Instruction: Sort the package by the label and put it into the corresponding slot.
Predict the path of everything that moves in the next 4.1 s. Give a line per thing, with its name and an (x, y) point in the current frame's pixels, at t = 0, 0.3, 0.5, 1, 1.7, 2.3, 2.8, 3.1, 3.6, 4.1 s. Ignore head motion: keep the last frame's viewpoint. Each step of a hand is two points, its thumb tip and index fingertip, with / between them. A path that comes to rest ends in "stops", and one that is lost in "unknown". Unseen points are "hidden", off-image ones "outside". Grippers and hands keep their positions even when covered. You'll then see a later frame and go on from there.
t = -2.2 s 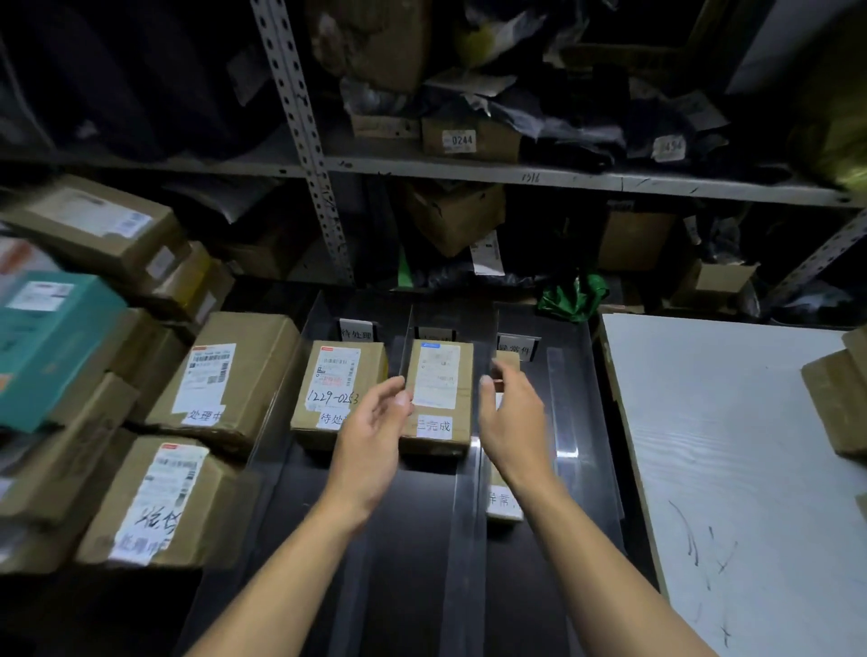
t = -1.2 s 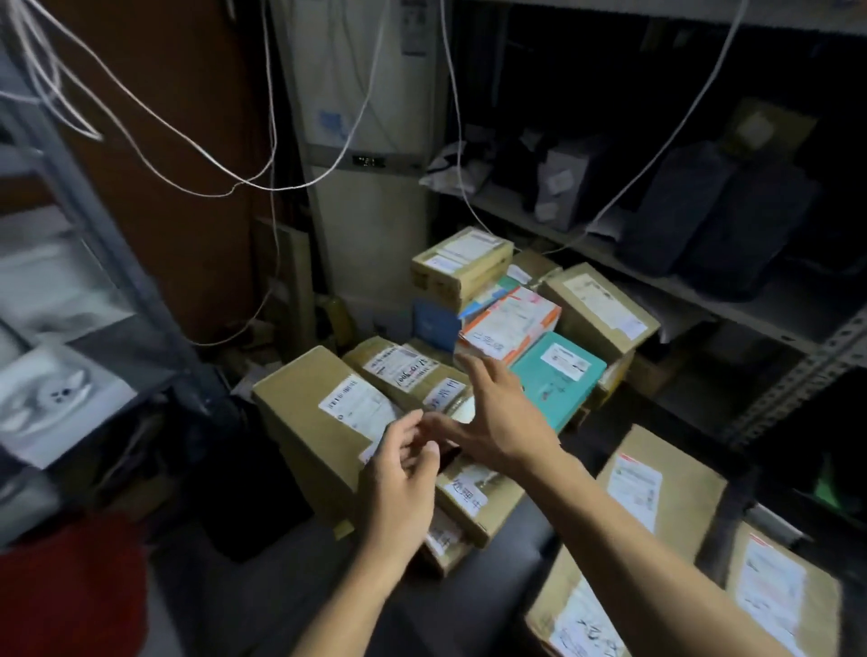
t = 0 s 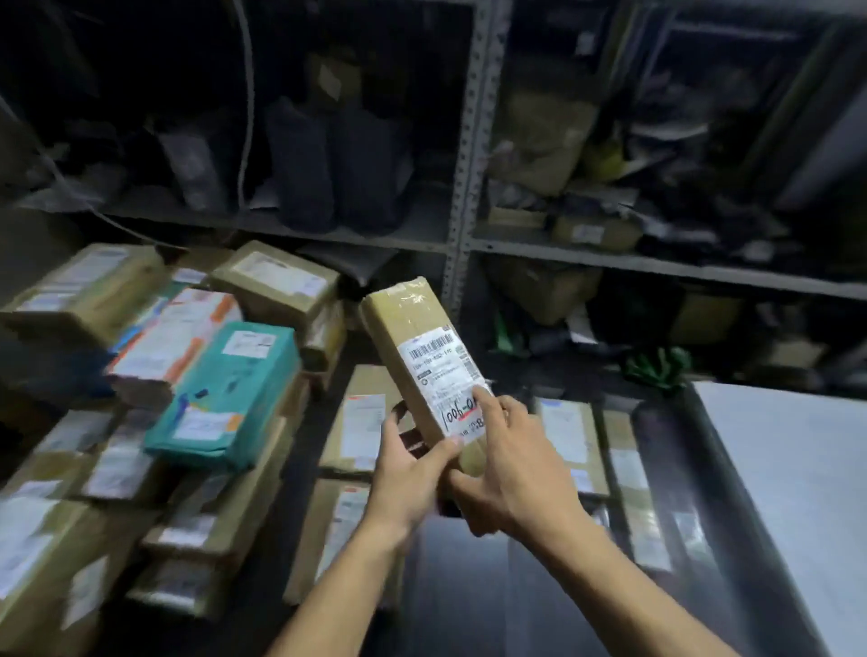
long narrow cardboard box: (433, 379) (633, 434) (705, 462) (678, 474) (673, 487) stops
teal box: (226, 390) (226, 390) (226, 390) (226, 390) (226, 390) (226, 390) (226, 390) (231, 389) (254, 386) (386, 423)
left hand: (461, 443)/(420, 400) (644, 478)/(603, 435) (680, 484)/(641, 447) (703, 475)/(678, 452) (686, 464)/(685, 443) (448, 416)/(446, 392) (141, 418)/(135, 395) (154, 422)/(149, 407) (191, 426)/(182, 410) (341, 472)/(335, 445)
right hand: (442, 466)/(475, 382) (644, 494)/(688, 439) (707, 507)/(747, 470) (681, 505)/(710, 484) (688, 487)/(712, 462) (482, 411)/(503, 356) (219, 418)/(256, 378) (224, 416)/(262, 403) (253, 422)/(257, 407) (402, 470)/(401, 445)

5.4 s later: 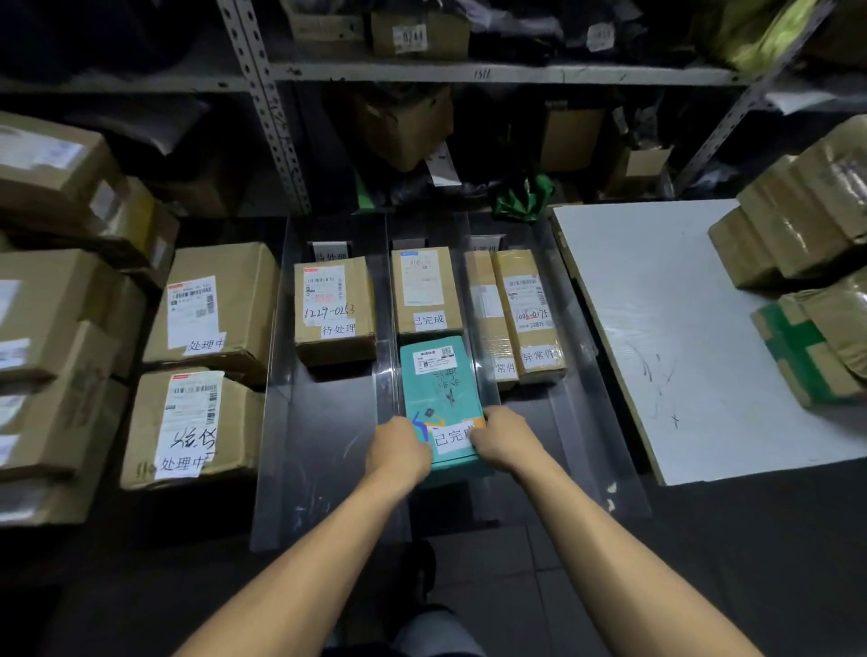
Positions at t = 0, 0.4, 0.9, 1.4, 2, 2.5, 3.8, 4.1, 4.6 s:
white and orange box: outside outside outside outside outside outside (398, 326) (431, 302) (425, 272)
left hand: (423, 443)/(415, 437) (436, 451)/(451, 440) (414, 368)/(413, 355) (114, 298)/(106, 283) outside outside (376, 376)/(361, 345) (416, 329)/(390, 315) (396, 260)/(374, 255)
right hand: (472, 427)/(476, 422) (473, 441)/(468, 436) (443, 360)/(444, 346) (131, 288)/(146, 268) outside outside (401, 361)/(412, 349) (447, 327)/(437, 327) (443, 278)/(435, 282)

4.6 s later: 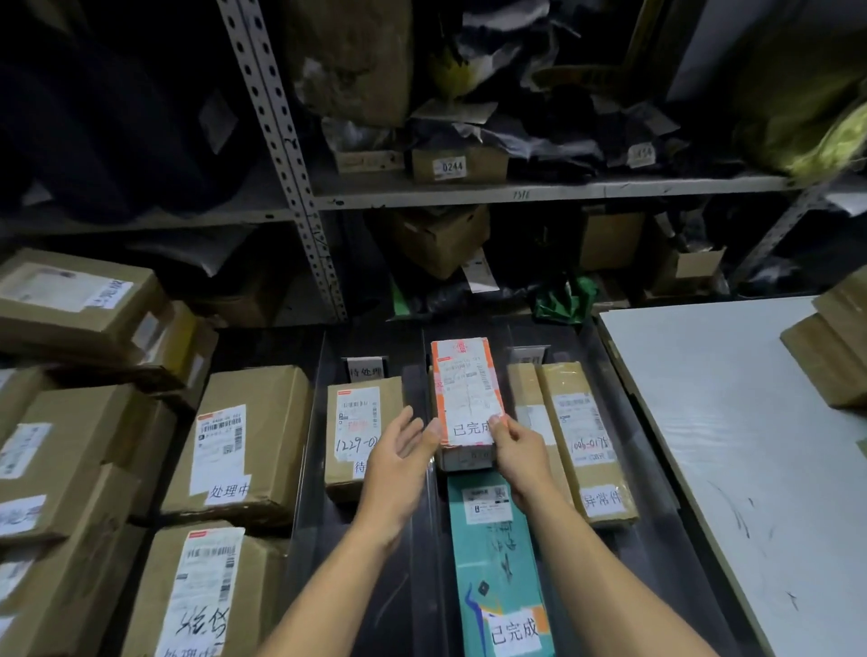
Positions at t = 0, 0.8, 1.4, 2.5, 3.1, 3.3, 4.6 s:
large flat cardboard box: outside outside outside outside outside outside (364, 568)
left hand: (443, 426)/(414, 402) (387, 426)/(367, 399) outside outside outside outside (292, 570)/(292, 539)
right hand: (490, 417)/(480, 417) (455, 400)/(476, 379) (42, 477)/(85, 431) outside outside outside outside

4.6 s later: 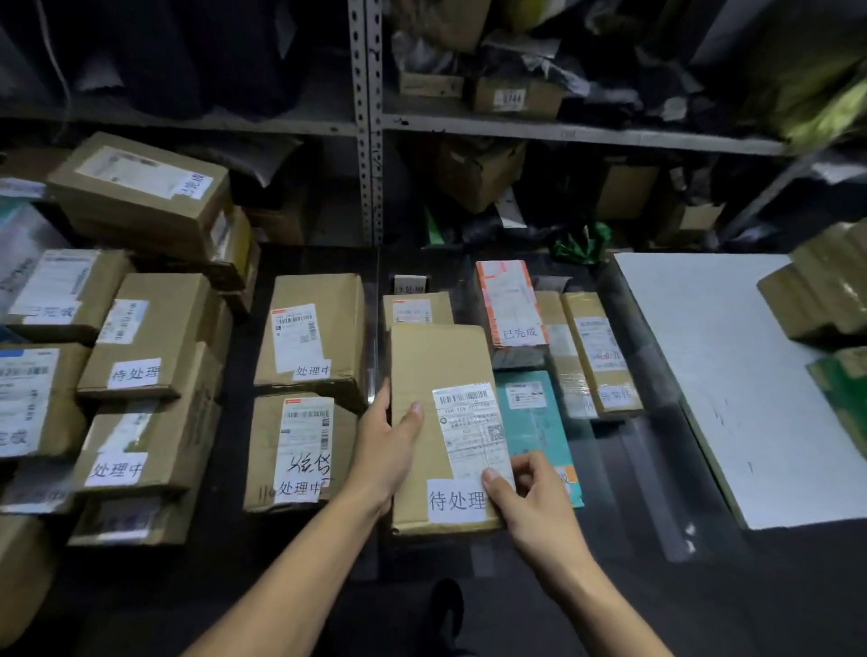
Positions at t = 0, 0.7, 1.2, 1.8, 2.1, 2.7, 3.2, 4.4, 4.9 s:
large flat cardboard box: (447, 424) (440, 438) (434, 440) (426, 419) stops
small cardboard box with blue-striped label: (34, 402) (34, 402) (34, 402) (34, 402) (34, 402) (30, 399) outside (528, 401) (588, 423)
left hand: (419, 402)/(420, 379) (418, 420)/(410, 394) (411, 421)/(389, 388) (163, 400)/(126, 373) outside outside outside (524, 412)/(507, 373) (593, 439)/(563, 398)
right hand: (485, 473)/(495, 472) (472, 476)/(471, 449) (467, 462)/(465, 428) (207, 396)/(225, 349) (85, 430)/(101, 395) (20, 428)/(25, 416) outside (554, 426)/(563, 407) (624, 448)/(622, 428)

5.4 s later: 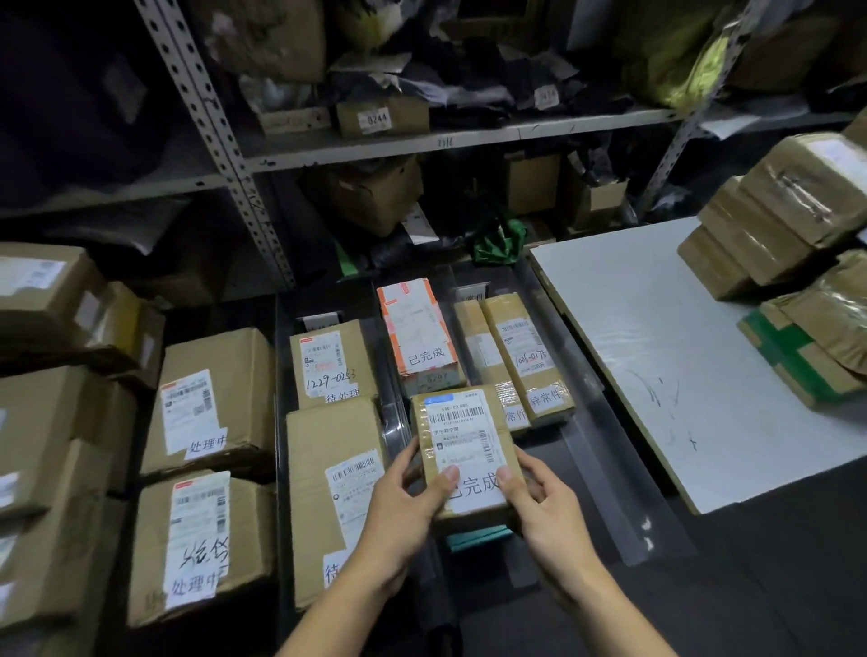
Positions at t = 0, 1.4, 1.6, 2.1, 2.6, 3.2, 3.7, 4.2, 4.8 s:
small cardboard box with blue-striped label: (466, 454) (452, 431) (457, 421) stops
plain cardboard box with two small labels: (34, 440) (34, 440) (34, 440) (34, 440) (17, 442) (79, 425) (283, 336) (327, 338) (327, 357)
left hand: (457, 473)/(437, 435) (434, 422)/(426, 410) (404, 397)/(388, 381) (55, 507)/(32, 500) outside (7, 497)/outside (248, 379)/(230, 363) (307, 368)/(296, 360) (311, 388)/(293, 383)
right hand: (498, 475)/(501, 450) (474, 422)/(475, 402) (425, 393)/(434, 360) (95, 477)/(114, 443) outside/(18, 473) (71, 464)/(90, 444) (306, 365)/(310, 360) (349, 353)/(355, 357) (350, 378)/(359, 374)

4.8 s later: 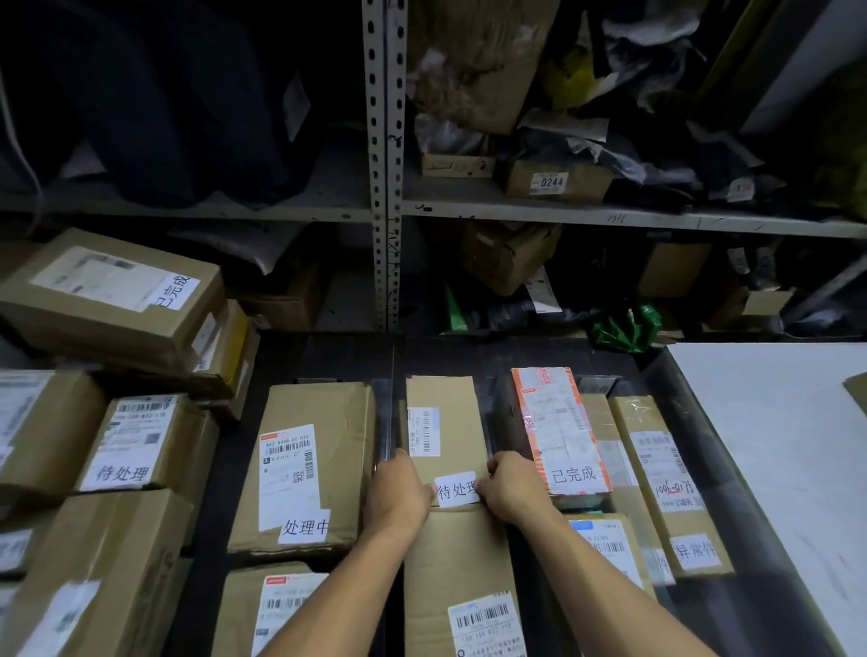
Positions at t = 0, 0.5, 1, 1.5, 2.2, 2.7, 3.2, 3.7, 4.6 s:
taped cardboard box with torn label: (88, 576) (88, 576) (88, 576) (106, 593) (162, 550) (291, 453) (301, 447) (288, 451) (288, 451)
left hand: (431, 481)/(407, 467) (315, 456)/(294, 447) outside outside (95, 654)/(60, 642) (254, 515)/(224, 506) (273, 497)/(249, 495) (183, 500)/(160, 474) (100, 488)/(90, 484)
right hand: (477, 479)/(485, 473) (347, 441)/(363, 406) (106, 566)/(141, 525) outside (154, 641)/(173, 597) (299, 506)/(321, 480) (312, 488)/(338, 466) (243, 456)/(286, 420) (135, 459)/(142, 463)

